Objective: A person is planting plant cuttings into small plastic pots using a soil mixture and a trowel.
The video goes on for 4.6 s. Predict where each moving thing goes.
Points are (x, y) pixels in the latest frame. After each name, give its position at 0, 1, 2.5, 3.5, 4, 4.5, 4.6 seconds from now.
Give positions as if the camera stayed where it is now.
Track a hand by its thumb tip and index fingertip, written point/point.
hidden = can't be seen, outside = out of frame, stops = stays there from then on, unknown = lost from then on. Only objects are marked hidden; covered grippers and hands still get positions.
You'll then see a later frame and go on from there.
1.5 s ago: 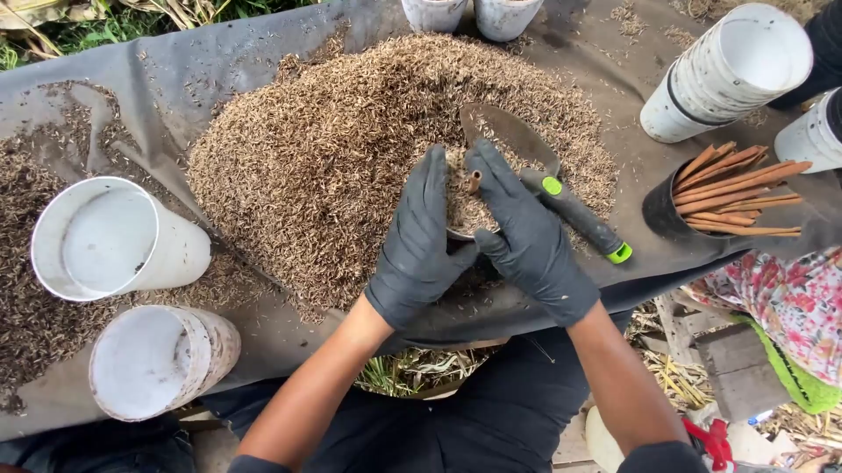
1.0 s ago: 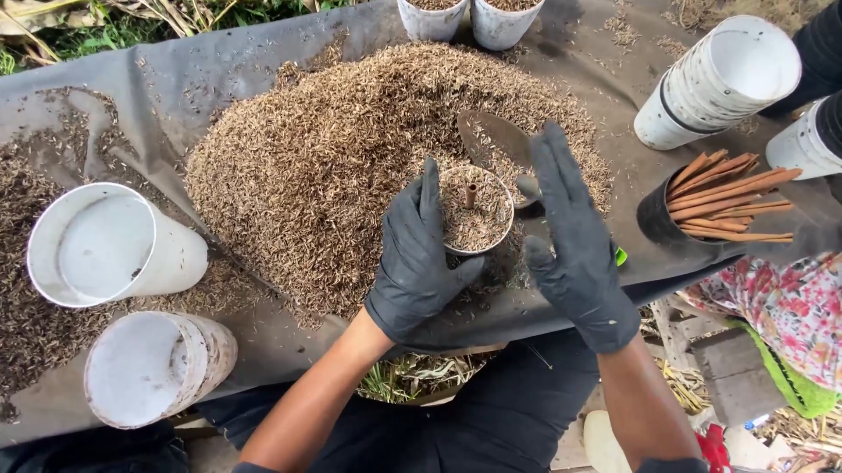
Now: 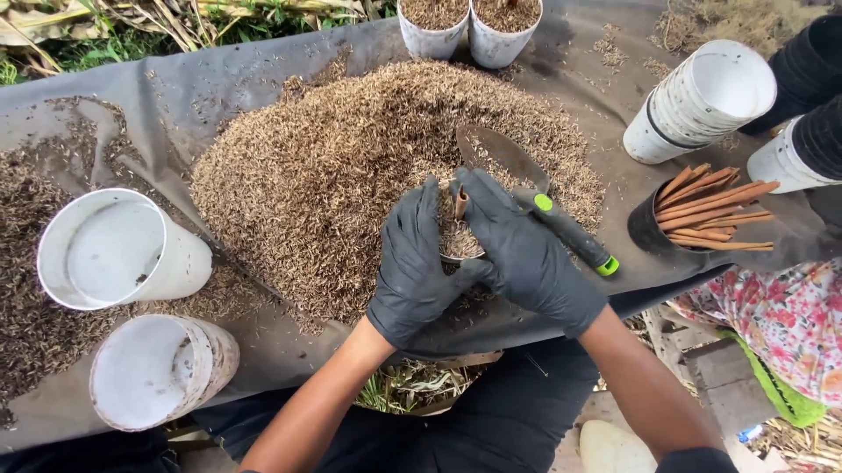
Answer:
left hand: (486, 264)/(435, 183) (490, 267)/(441, 178) (479, 259)/(454, 187) (476, 270)/(452, 166) (479, 275)/(456, 182) (458, 267)/(448, 174) (460, 267)/(454, 174)
right hand: (457, 288)/(453, 193) (472, 286)/(468, 175) (454, 272)/(451, 179) (461, 281)/(470, 185) (459, 282)/(477, 196) (435, 303)/(436, 242) (438, 300)/(441, 241)

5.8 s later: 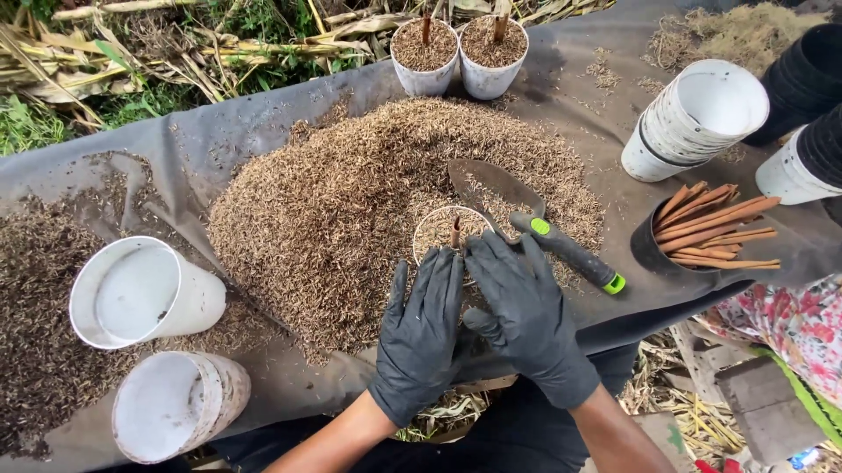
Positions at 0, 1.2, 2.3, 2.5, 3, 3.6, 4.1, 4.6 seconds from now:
spray bottle with red and white trigger: (710, 466) (710, 466) (710, 466) (710, 466) (710, 466) (692, 446) (524, 405) (537, 421)
left hand: (469, 324)/(454, 259) (464, 305)/(431, 242) (489, 335)/(483, 272) (486, 330)/(485, 267) (502, 339)/(494, 268) outside/(577, 396) outside/(504, 384) outside/(548, 436)
right hand: (459, 319)/(466, 256) (467, 298)/(473, 253) unknown

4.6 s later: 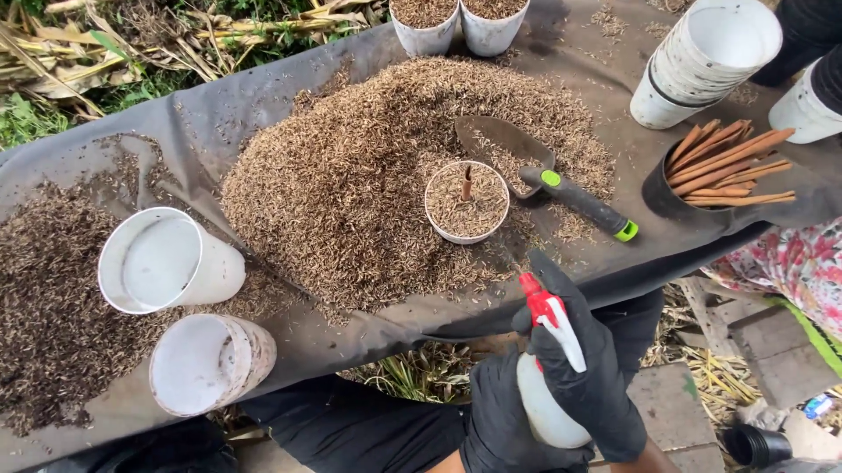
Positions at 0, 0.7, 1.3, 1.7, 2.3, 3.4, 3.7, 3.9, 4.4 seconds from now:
spray bottle with red and white trigger: (553, 368) (688, 418) (711, 402) (713, 391) (693, 382) (704, 356) (681, 357) (675, 352) (668, 341)
left hand: (583, 434)/(565, 377) (648, 433)/(663, 374) (679, 424)/(698, 379) (694, 431)/(705, 371) (691, 429)/(670, 386) (692, 422)/(693, 338) (678, 414)/(676, 351) (680, 419)/(676, 342) (671, 404)/(665, 326)
right hand: (532, 331)/(540, 266) (675, 421)/(660, 345) (715, 401)/(697, 323) (722, 384)/(704, 319) (698, 410)/(676, 332) (713, 371)/(708, 296) (676, 378)/(669, 306) (667, 381)/(669, 292) (672, 344)/(665, 278)

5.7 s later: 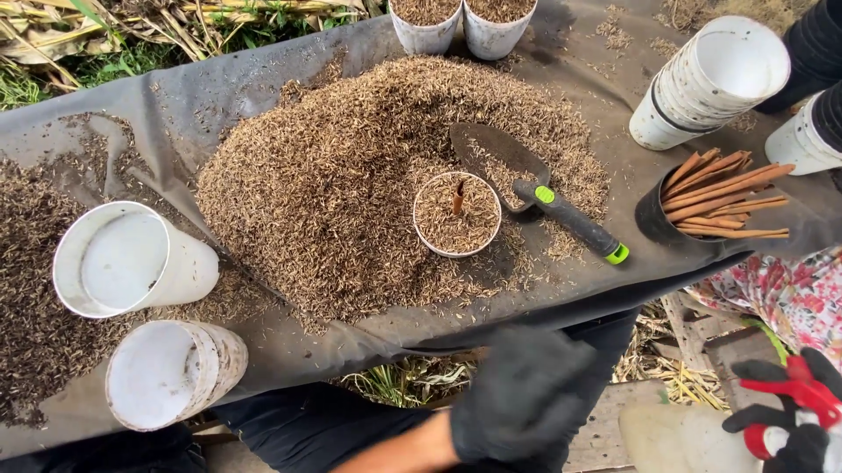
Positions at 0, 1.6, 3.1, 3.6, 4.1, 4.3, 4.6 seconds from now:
white plastic pot with soil mix and a cutting: (457, 214) (457, 214) (471, 207) (465, 205) (473, 202) (473, 212) (469, 219)
spray bottle with red and white trigger: (737, 427) (686, 424) stops
left hand: (574, 396)/(586, 347) (355, 189)/(350, 188) (465, 252)/(412, 175) (468, 243)/(414, 167) (472, 254)/(424, 170) (469, 260)/(428, 181) (467, 259)/(424, 183)

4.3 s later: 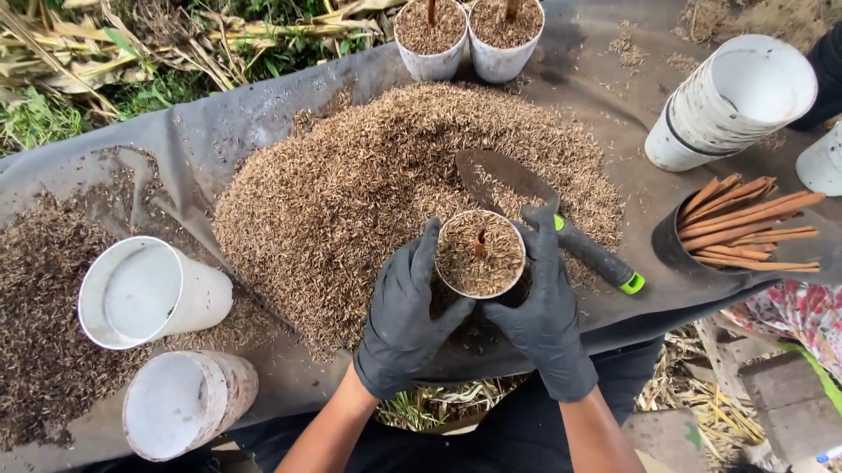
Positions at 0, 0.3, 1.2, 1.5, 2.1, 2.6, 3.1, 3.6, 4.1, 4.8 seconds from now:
left hand: (477, 303)/(432, 225) (474, 303)/(428, 227) (472, 308)/(420, 242) (469, 309)/(425, 244) (475, 322)/(426, 250) (477, 316)/(427, 237) (417, 286)/(399, 211) (368, 243)/(365, 207) (369, 247)/(343, 199) (349, 251)/(309, 195)
right hand: (459, 299)/(541, 203) (464, 303)/(540, 211) (459, 312)/(537, 214) (474, 309)/(546, 222) (479, 310)/(544, 226) (479, 314)/(540, 230) (484, 327)/(544, 243) (504, 329)/(587, 258) (536, 381)/(590, 305) (529, 377)/(563, 314)

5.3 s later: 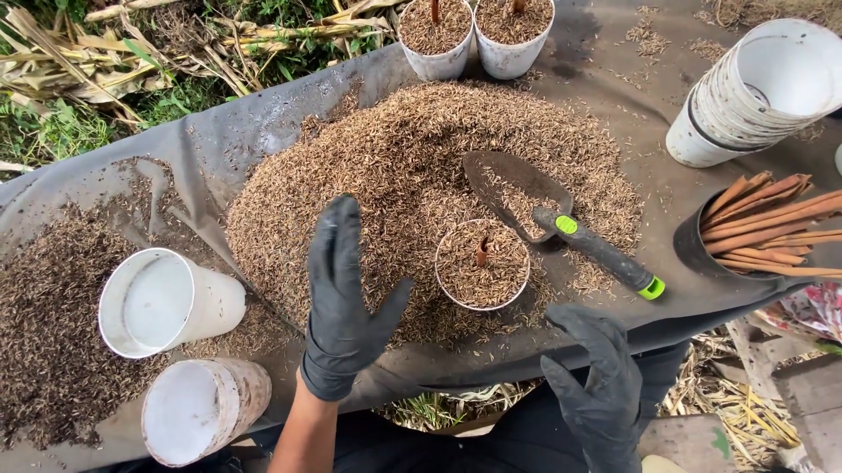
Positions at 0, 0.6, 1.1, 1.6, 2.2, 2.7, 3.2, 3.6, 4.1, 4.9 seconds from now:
white plastic pot with soil mix and a cutting: (483, 264) (483, 264) (495, 257) (385, 80) (345, 54) (359, 51) (359, 54) (350, 58) stops
left hand: (405, 278)/(350, 211) (487, 318)/(425, 214) (506, 315)/(426, 200) (434, 124)/(269, 15) (375, 78)/outside (392, 79)/outside (393, 82)/outside (383, 80)/(284, 5) (322, 218)/(310, 149) (317, 342)/(347, 311)
right hand: (535, 361)/(559, 312) (495, 326)/(544, 242) (497, 302)/(567, 226) (492, 310)/(572, 225) (558, 360)/(573, 319) (527, 324)/(513, 347) (498, 337)/(482, 357) (479, 413)/(480, 335) (536, 317)/(599, 241) (750, 92)/(823, 22)

